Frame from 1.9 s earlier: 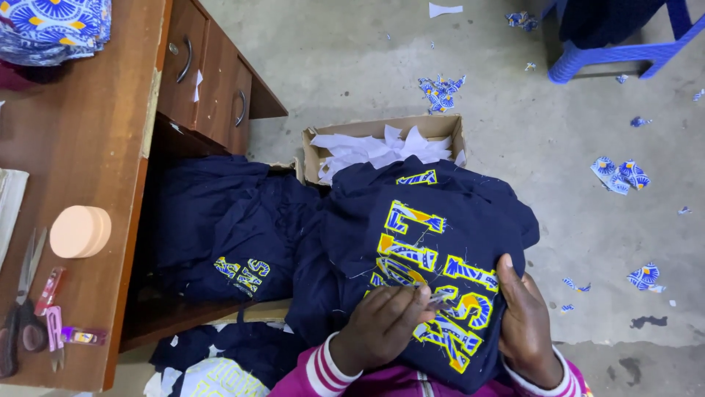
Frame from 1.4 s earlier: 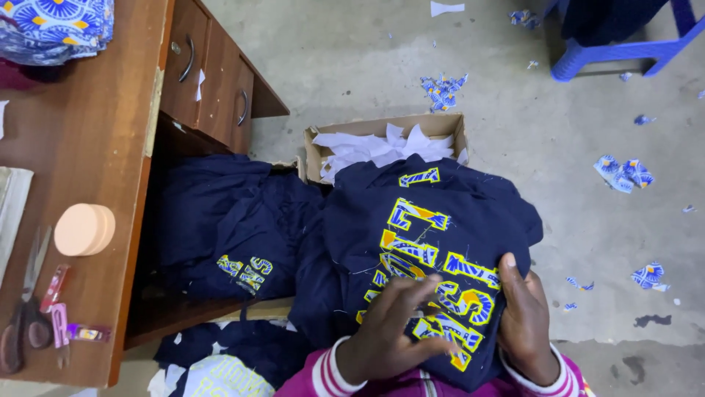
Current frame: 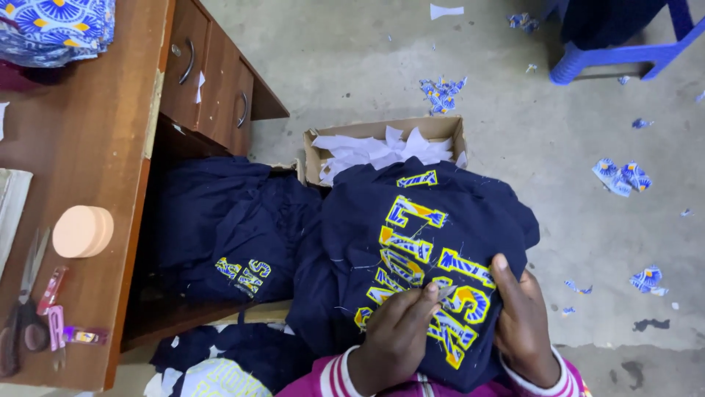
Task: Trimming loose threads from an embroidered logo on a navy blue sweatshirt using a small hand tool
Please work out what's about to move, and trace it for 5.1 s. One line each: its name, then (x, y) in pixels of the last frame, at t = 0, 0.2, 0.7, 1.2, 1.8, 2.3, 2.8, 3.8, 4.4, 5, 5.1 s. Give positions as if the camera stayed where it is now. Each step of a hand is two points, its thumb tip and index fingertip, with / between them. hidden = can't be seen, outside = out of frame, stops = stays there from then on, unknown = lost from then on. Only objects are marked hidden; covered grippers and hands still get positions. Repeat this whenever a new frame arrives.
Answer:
small metal thread snips: (439, 294) (424, 296) (455, 288) (455, 293) (444, 284) (442, 288) (436, 286) (433, 288) (436, 291) (444, 321) (443, 320)
left hand: (429, 307)/(432, 285) (424, 306)/(419, 282) (449, 289)/(467, 279) (444, 288)/(465, 287) (434, 285)/(449, 280) (433, 289)/(444, 275) (428, 293)/(435, 274) (433, 290)/(446, 281) (427, 293)/(440, 280) (444, 335)/(440, 307) (443, 335)/(439, 307)
right hand: (499, 256)/(471, 245) (500, 278)/(481, 257) (496, 287)/(482, 274) (490, 290)/(483, 288) (484, 287)/(473, 274) (484, 296)/(468, 290) (485, 294)/(470, 279) (483, 300)/(475, 289) (485, 301)/(476, 289) (484, 309)/(484, 316) (483, 310)/(485, 317)

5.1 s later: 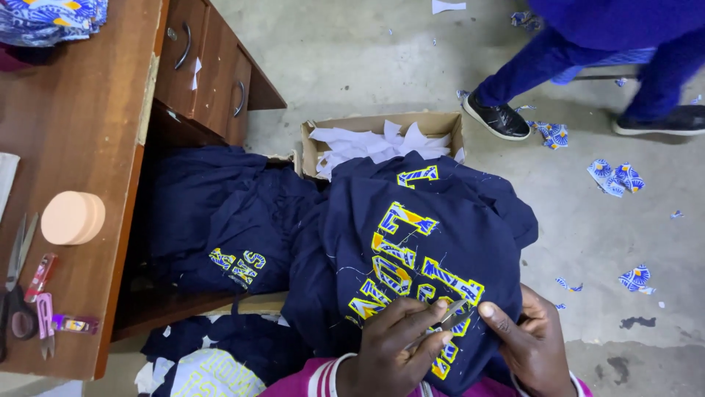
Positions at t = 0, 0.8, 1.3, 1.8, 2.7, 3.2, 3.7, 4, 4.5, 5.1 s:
small metal thread snips: (446, 316) (445, 313) (441, 311) (451, 317) (439, 299) (439, 290) (438, 288) (441, 291) (426, 284) (427, 286)
left hand: (445, 331)/(442, 304) (447, 324)/(441, 301) (444, 324)/(436, 303) (450, 329)/(446, 309) (440, 313)/(435, 293) (431, 303)/(435, 283) (426, 295)/(436, 284) (425, 297)/(440, 286) (420, 289)/(420, 268) (418, 294)/(426, 278)
right hand: (485, 306)/(486, 314) (480, 309)/(474, 297) (483, 306)/(472, 292) (488, 310)/(483, 315) (497, 313)/(475, 286) (495, 313)/(483, 301) (496, 309)/(483, 294) (498, 311)/(487, 299) (473, 311)/(475, 277) (475, 297)/(470, 262)

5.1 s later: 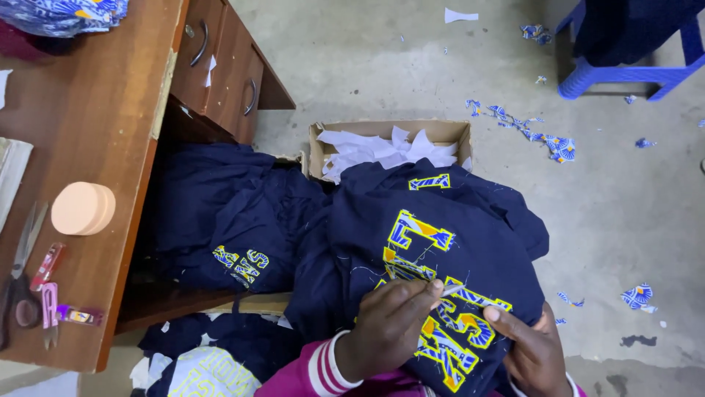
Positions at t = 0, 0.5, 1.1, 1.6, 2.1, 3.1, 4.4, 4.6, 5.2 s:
small metal thread snips: (439, 292) (434, 289) (435, 284) (447, 294) (448, 293) (451, 293) stops
left hand: (430, 300)/(439, 285) (431, 297)/(431, 275) (431, 300)/(429, 274) (445, 307)/(441, 289) (443, 304)/(442, 289) (445, 310)/(440, 290) (449, 307)/(444, 290) stops
right hand: (486, 307)/(481, 271) (477, 304)/(456, 253) (485, 289)/(486, 251) (472, 296)/(482, 256) (468, 296)/(479, 260) (473, 294)/(489, 258) (469, 301)/(481, 277) (469, 300)/(486, 272) (467, 302)/(481, 279)

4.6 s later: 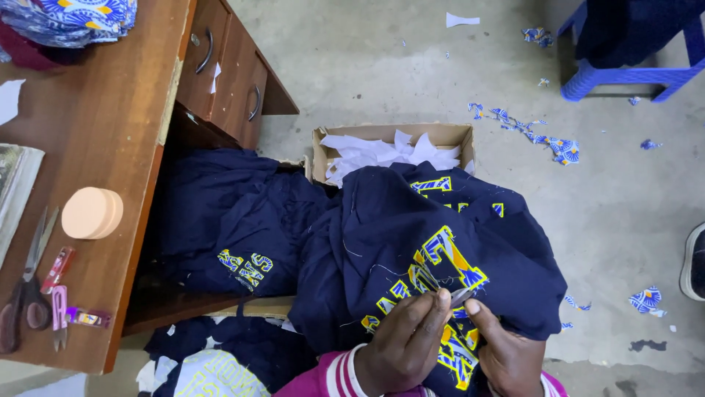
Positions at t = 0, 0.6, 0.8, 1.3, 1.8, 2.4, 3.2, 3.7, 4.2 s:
right hand: (470, 303)/(487, 276) (468, 305)/(482, 283) (470, 305)/(481, 283) (470, 303)/(483, 278) (468, 316)/(468, 300) (470, 314)/(468, 295) (474, 324)/(462, 306) (463, 317)/(466, 300) (473, 313)/(471, 302)

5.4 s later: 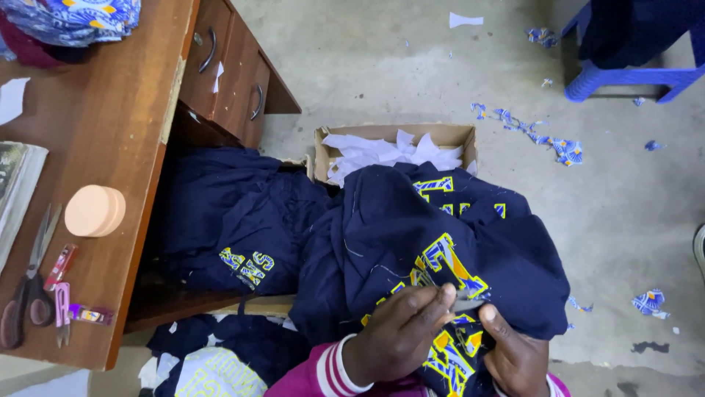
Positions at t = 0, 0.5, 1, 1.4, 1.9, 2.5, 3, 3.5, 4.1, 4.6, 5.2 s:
small metal thread snips: (456, 301) (419, 279) (426, 280) (425, 277) (426, 279) (423, 278) (422, 276) (421, 276) (424, 280) (430, 288) (430, 285)
left hand: (446, 314)/(450, 291) (409, 280)/(422, 270) (415, 284)/(427, 271) (409, 273)/(427, 273) (410, 272)/(428, 276) (409, 273)/(425, 272) (408, 271)/(424, 268) (405, 272)/(423, 270) (407, 275)/(427, 274) (420, 290)/(428, 276) (415, 285)/(432, 277)
right hand: (486, 314)/(498, 281) (508, 282)/(477, 260) (509, 277)/(477, 266) (504, 278)/(475, 270) (506, 280)/(480, 268) (508, 278)/(477, 264) (510, 278)/(479, 265) (508, 279)/(474, 267) (511, 278)/(483, 262) (512, 277)/(493, 261) (512, 279)/(493, 259)

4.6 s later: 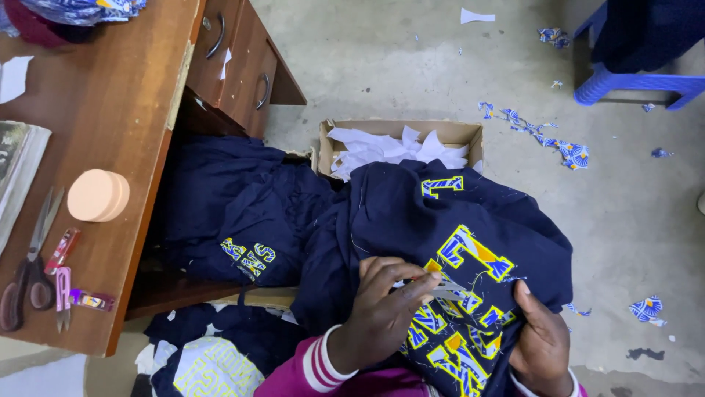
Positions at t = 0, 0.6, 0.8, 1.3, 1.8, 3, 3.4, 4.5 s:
small metal thread snips: (438, 289) (439, 286) (436, 284) (439, 285) (446, 282) (418, 255) (417, 282) (420, 282)
left hand: (427, 291)/(437, 277) (423, 285)/(440, 279) (423, 282)/(437, 274) (429, 286)/(441, 278) (437, 283)/(445, 271) (418, 265)/(425, 245) (410, 283)/(418, 269) (412, 289)/(422, 272)
right hand: (519, 281)/(500, 263) (520, 283)/(499, 261) (520, 283)/(496, 264) (519, 286)/(502, 265) (501, 301)/(510, 257) (477, 326)/(463, 306) (500, 319)/(475, 275) (497, 321)/(485, 278)

